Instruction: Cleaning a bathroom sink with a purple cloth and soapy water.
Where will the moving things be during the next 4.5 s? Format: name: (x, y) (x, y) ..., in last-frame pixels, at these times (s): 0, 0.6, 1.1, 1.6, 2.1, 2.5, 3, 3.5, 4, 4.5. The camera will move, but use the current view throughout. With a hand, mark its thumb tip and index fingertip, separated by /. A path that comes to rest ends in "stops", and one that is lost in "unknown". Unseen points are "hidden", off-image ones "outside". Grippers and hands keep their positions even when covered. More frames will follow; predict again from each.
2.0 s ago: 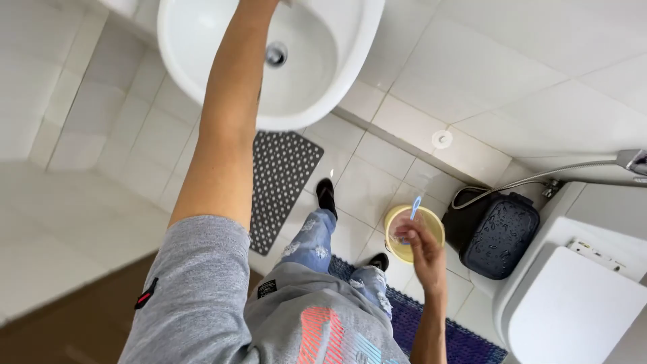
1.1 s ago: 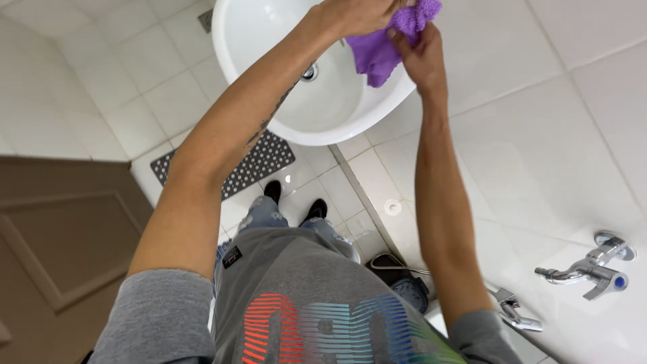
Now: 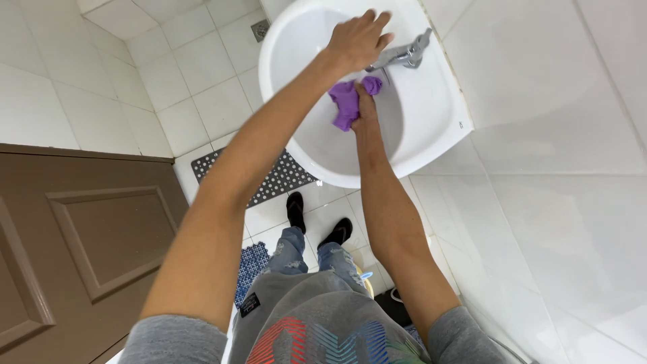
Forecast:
purple cloth: (350, 99) (354, 108) (344, 116) (339, 110) (333, 88) (339, 87) (348, 178) (315, 112) (361, 183) (321, 85)
chrome sink faucet lever: (422, 42) (422, 42) (425, 51) (419, 66) stops
left hand: (391, 39)/(388, 19) (359, 75)/(365, 65) (401, 61)/(409, 48) (326, 84)/(330, 82) (325, 55)/(322, 75) (324, 58)/(323, 72) (317, 170)/(325, 164) (275, 115)/(259, 99) (260, 121)/(255, 104) (258, 124)/(255, 108)
right hand: (359, 78)/(352, 77) (362, 91)/(361, 81) (346, 103)/(353, 91) (331, 134)/(338, 94) (322, 106)/(336, 106) (332, 111)/(343, 106) (343, 193)/(354, 182) (291, 135)/(297, 114) (332, 195)/(339, 182) (298, 96)/(309, 75)

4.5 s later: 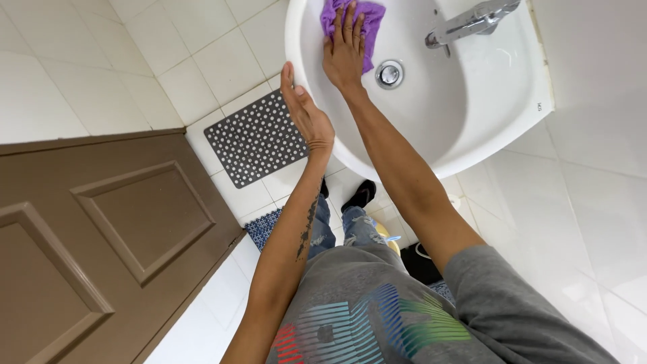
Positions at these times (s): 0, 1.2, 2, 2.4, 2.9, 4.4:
purple cloth: (354, 26) (375, 114) (434, 170) (414, 163) (346, 101) (444, 176)
left hand: (295, 87)/(286, 63) (381, 115)/(353, 114) (421, 169)/(428, 149) (396, 167)/(413, 154) (336, 106)/(353, 99) (446, 201)/(456, 169)
right hand: (326, 41)/(339, 13) (339, 166)/(360, 117) (422, 176)/(428, 148) (405, 178)/(417, 153) (337, 116)/(354, 96) (442, 188)/(454, 163)

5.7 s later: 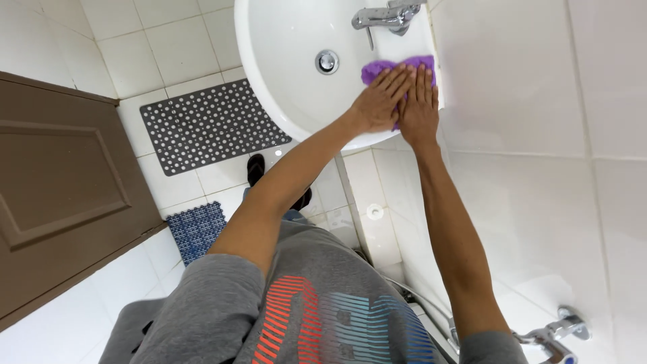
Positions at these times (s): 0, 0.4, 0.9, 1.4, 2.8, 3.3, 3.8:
purple cloth: (400, 77) (349, 127) (229, 61) (220, 17) (333, 4) outside (254, 53)
left hand: (400, 107)/(409, 74) (331, 141)/(349, 116) (222, 97)/(242, 68) (207, 38)/(228, 16) outside outside (250, 64)/(263, 57)
right hand: (402, 97)/(413, 69) (340, 142)/(355, 118) (223, 86)/(245, 80) (211, 40)/(235, 26) (354, 113)/(375, 97) (358, 113)/(378, 95) (363, 118)/(381, 99)

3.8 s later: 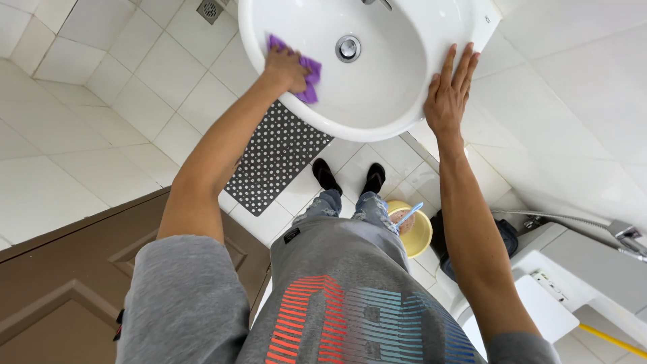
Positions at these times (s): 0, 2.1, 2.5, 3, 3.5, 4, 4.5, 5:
purple cloth: (299, 70) hidden (284, 67) (396, 140) (462, 95) (463, 29) (456, 75) (419, 126)
right hand: (439, 75)/(453, 45) (459, 83)/(470, 49) (456, 77)/(471, 43) (416, 177)/(419, 135) (483, 100)/(491, 74) (431, 47)/(451, 12) (448, 73)/(485, 63) (433, 119)/(424, 110)

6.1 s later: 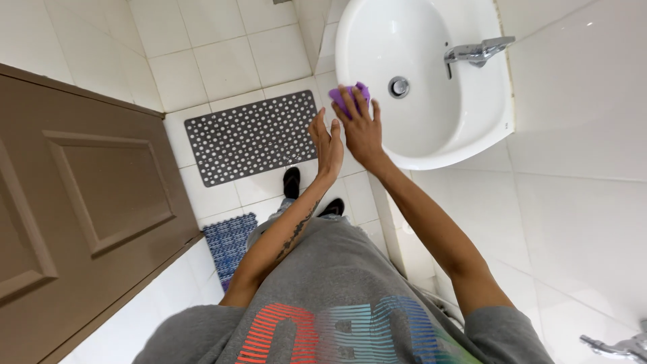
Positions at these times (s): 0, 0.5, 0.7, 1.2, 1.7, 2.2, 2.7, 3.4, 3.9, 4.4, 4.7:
purple cloth: (350, 99) (353, 89) (345, 65) (358, 15) (363, 12) (348, 42) (390, 128) (466, 129) (404, 117) (483, 115) (506, 90)
left hand: (328, 121)/(319, 109) (370, 92)/(339, 86) (360, 70)/(330, 62) (360, 24)/(346, 1) (374, 14)/outside (352, 51)/(337, 38) (404, 132)/(372, 125) (448, 159)/(443, 128) (389, 117)/(404, 95) (462, 144)/(470, 116) (494, 117)/(489, 84)
right hand: (341, 124)/(335, 102) (354, 108)/(357, 87) (337, 92)/(341, 66) (325, 43)/(342, 17) (338, 30)/(354, 12) (327, 71)/(352, 44) (397, 157)/(396, 130) (450, 161)/(447, 125) (386, 134)/(403, 101) (469, 143)/(472, 111) (477, 117)/(490, 98)

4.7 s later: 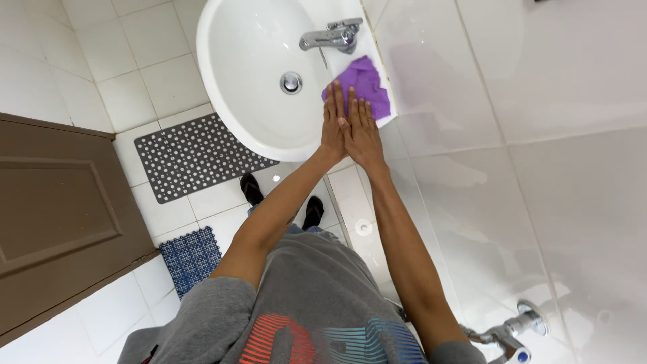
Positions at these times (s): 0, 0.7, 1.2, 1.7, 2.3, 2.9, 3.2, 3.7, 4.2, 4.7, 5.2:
purple cloth: (361, 89) (351, 89) (329, 24) (335, 40) (318, 35) (315, 55) (318, 90) (367, 11) (367, 26) (322, 74) (329, 57)
left hand: (361, 116)/(343, 86) (343, 111)/(345, 97) (323, 37)/(313, 29) (335, 43)/(335, 16) (334, 49)/(327, 25) (318, 29)/(331, 49) (310, 68)/(323, 80) (290, 102)/(307, 73) (228, 150)/(241, 134) (223, 152)/(237, 135) (211, 176)/(226, 161)
right hand: (339, 119)/(352, 99) (359, 115)/(359, 98) (352, 76)/(351, 55) (334, 76)/(343, 36) (337, 95)/(337, 71) (341, 127)/(330, 107) (345, 102)/(343, 86) (357, 26)/(373, 12) (359, 27)/(360, 24) (326, 59)/(335, 50) (334, 28)/(334, 27)

